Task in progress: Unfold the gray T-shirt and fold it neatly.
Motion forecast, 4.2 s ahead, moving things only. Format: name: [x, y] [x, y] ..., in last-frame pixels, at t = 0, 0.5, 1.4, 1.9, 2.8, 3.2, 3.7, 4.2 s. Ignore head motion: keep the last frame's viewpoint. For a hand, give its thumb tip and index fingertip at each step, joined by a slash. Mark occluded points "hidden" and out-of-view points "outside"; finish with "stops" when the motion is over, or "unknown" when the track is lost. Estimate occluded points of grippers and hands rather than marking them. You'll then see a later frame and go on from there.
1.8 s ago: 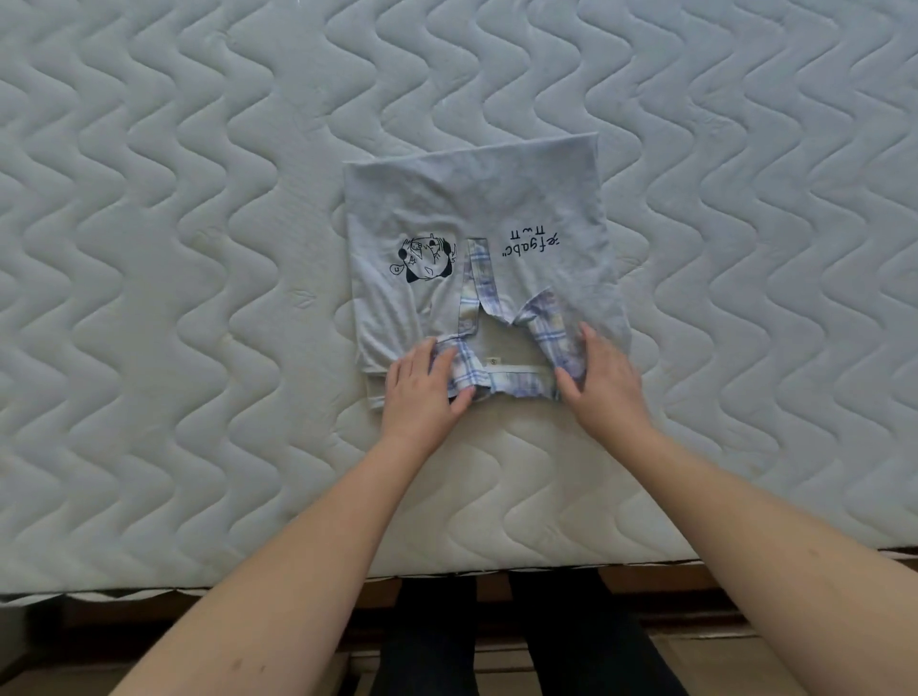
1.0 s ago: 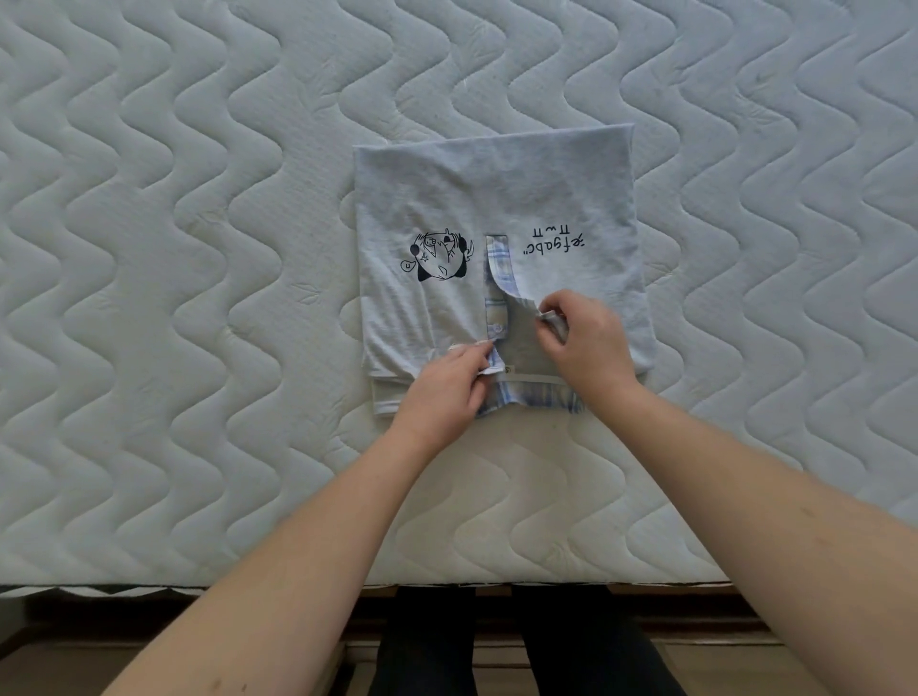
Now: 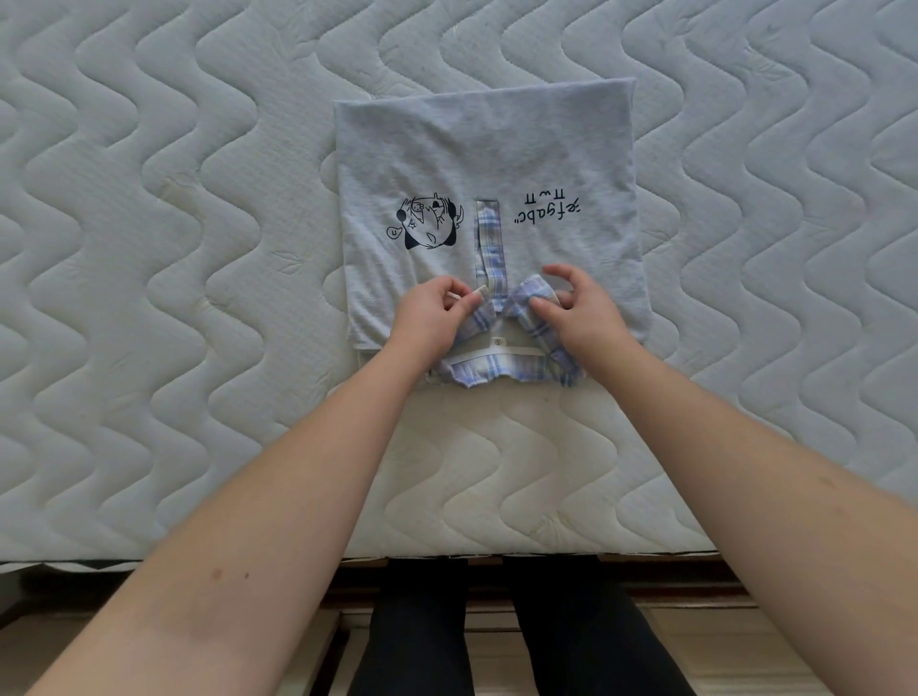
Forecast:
left hand: [477, 292]/[470, 301] [437, 314]/[413, 313] [412, 316]/[420, 326] [439, 351]/[389, 334] [434, 377]/[429, 322] [464, 340]/[454, 302] [466, 321]/[459, 327] [372, 316]/[345, 296]
right hand: [531, 300]/[542, 271] [502, 306]/[509, 280] [467, 257]/[465, 262] [580, 314]/[587, 299] [563, 378]/[565, 335] [531, 332]/[521, 296] [530, 316]/[531, 317] [611, 315]/[649, 300]

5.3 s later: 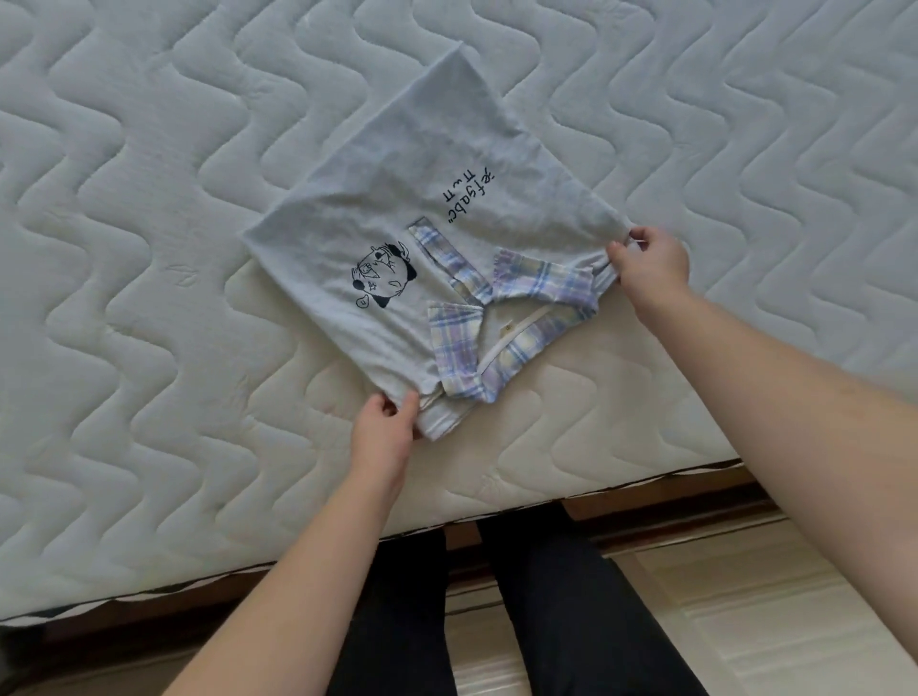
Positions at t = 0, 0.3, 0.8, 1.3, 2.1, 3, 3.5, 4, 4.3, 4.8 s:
gray T-shirt with plaid collar: [438, 247] [492, 266] [516, 268] [515, 274] [512, 273] [607, 313] outside hidden hidden outside
left hand: [415, 393]/[413, 399] [523, 418]/[523, 425] [576, 370]/[566, 386] [596, 269]/[609, 259] [632, 217]/[611, 204] [556, 152]/[543, 179] [49, 389]/[199, 372] unknown
right hand: [608, 245]/[614, 243] [670, 211]/[671, 202] [623, 361]/[633, 358] [519, 419]/[537, 437] [496, 406]/[505, 413] [738, 402]/[705, 383] unknown

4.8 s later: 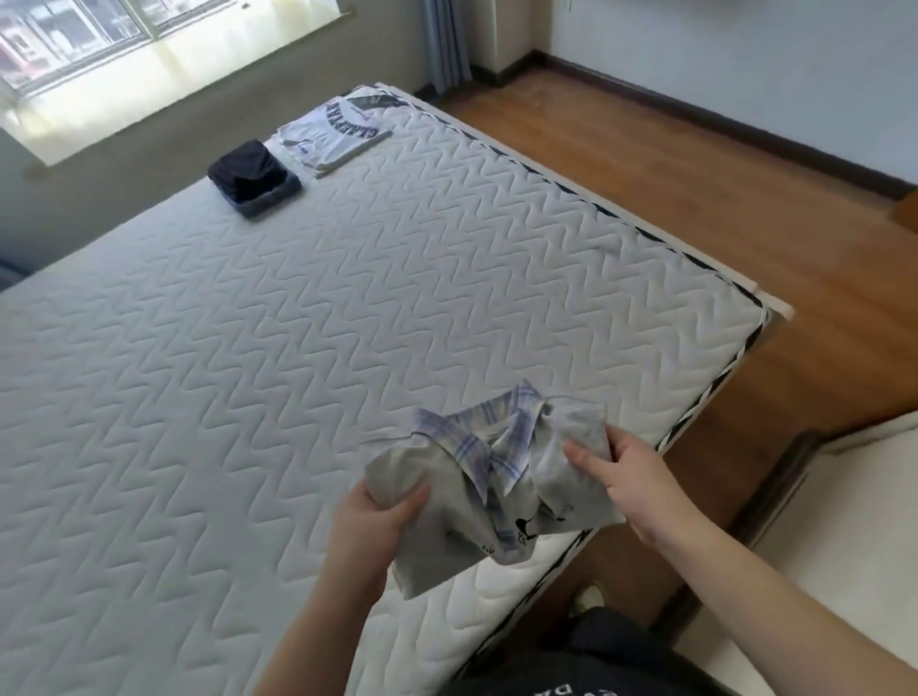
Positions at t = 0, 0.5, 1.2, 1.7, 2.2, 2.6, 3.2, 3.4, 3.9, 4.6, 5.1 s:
gray T-shirt with plaid collar: [491, 491] [537, 435] [673, 350] [736, 237] [754, 198] [823, 156] [885, 71] [907, 40] [867, 14] outside outside
left hand: [430, 488]/[416, 473] [467, 442]/[449, 429] [603, 334]/[601, 323] [687, 249]/[672, 249] [711, 205]/[707, 194] [779, 143]/[775, 133] [859, 63]/[854, 53] [884, 26]/[871, 18] [836, 11]/[812, 12] outside outside
right hand: [564, 444]/[561, 429] [615, 391]/[614, 383] [769, 313]/[765, 309] [800, 213]/[794, 209] [815, 173]/[804, 167] [883, 139]/[876, 129] outside/[913, 67] outside outside outside outside

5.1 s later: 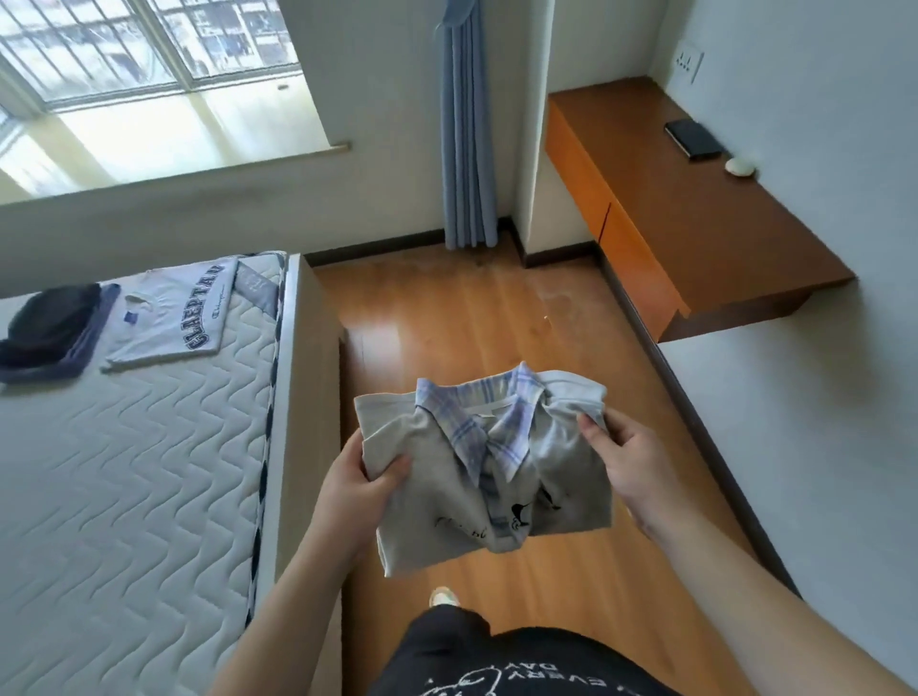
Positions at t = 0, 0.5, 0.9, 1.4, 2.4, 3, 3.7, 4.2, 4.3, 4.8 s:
gray T-shirt with plaid collar: [488, 466] [363, 320] [354, 249] [308, 200] [190, 214] [174, 237] [160, 269] [164, 298] [167, 305] [172, 309]
left hand: [412, 457]/[403, 429] [313, 326]/[314, 318] [298, 251]/[298, 245] [270, 225]/[261, 221] [176, 254]/[169, 253] [170, 270]/[163, 271] [133, 309]/[128, 311] [114, 344]/[101, 347] [113, 351]/[103, 358] [162, 349]/[160, 356]
right hand: [579, 415]/[566, 408] [417, 276]/[412, 275] [402, 213]/[395, 212] [339, 163]/[331, 161] [195, 179]/[187, 181] [175, 208]/[170, 211] [156, 241]/[144, 240] [137, 269]/[129, 270] [135, 274]/[129, 275] [170, 281]/[180, 269]

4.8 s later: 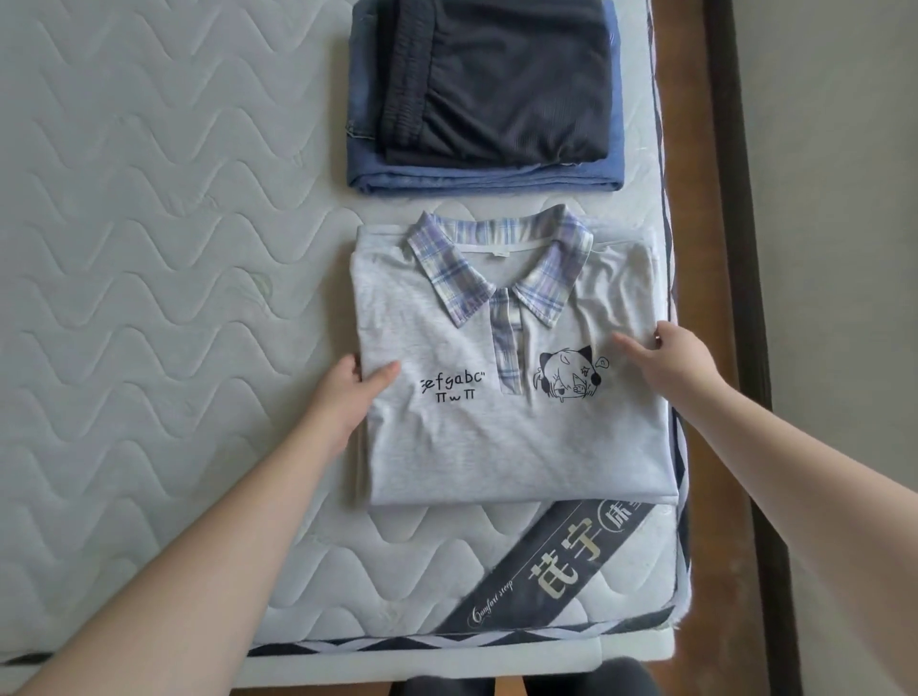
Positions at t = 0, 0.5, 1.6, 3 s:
left hand: [397, 367]/[385, 361] [398, 477]/[391, 461] [488, 424]/[468, 378] [431, 305]/[408, 269]
right hand: [611, 333]/[651, 356] [613, 451]/[636, 458] [534, 420]/[544, 374] [577, 288]/[625, 246]

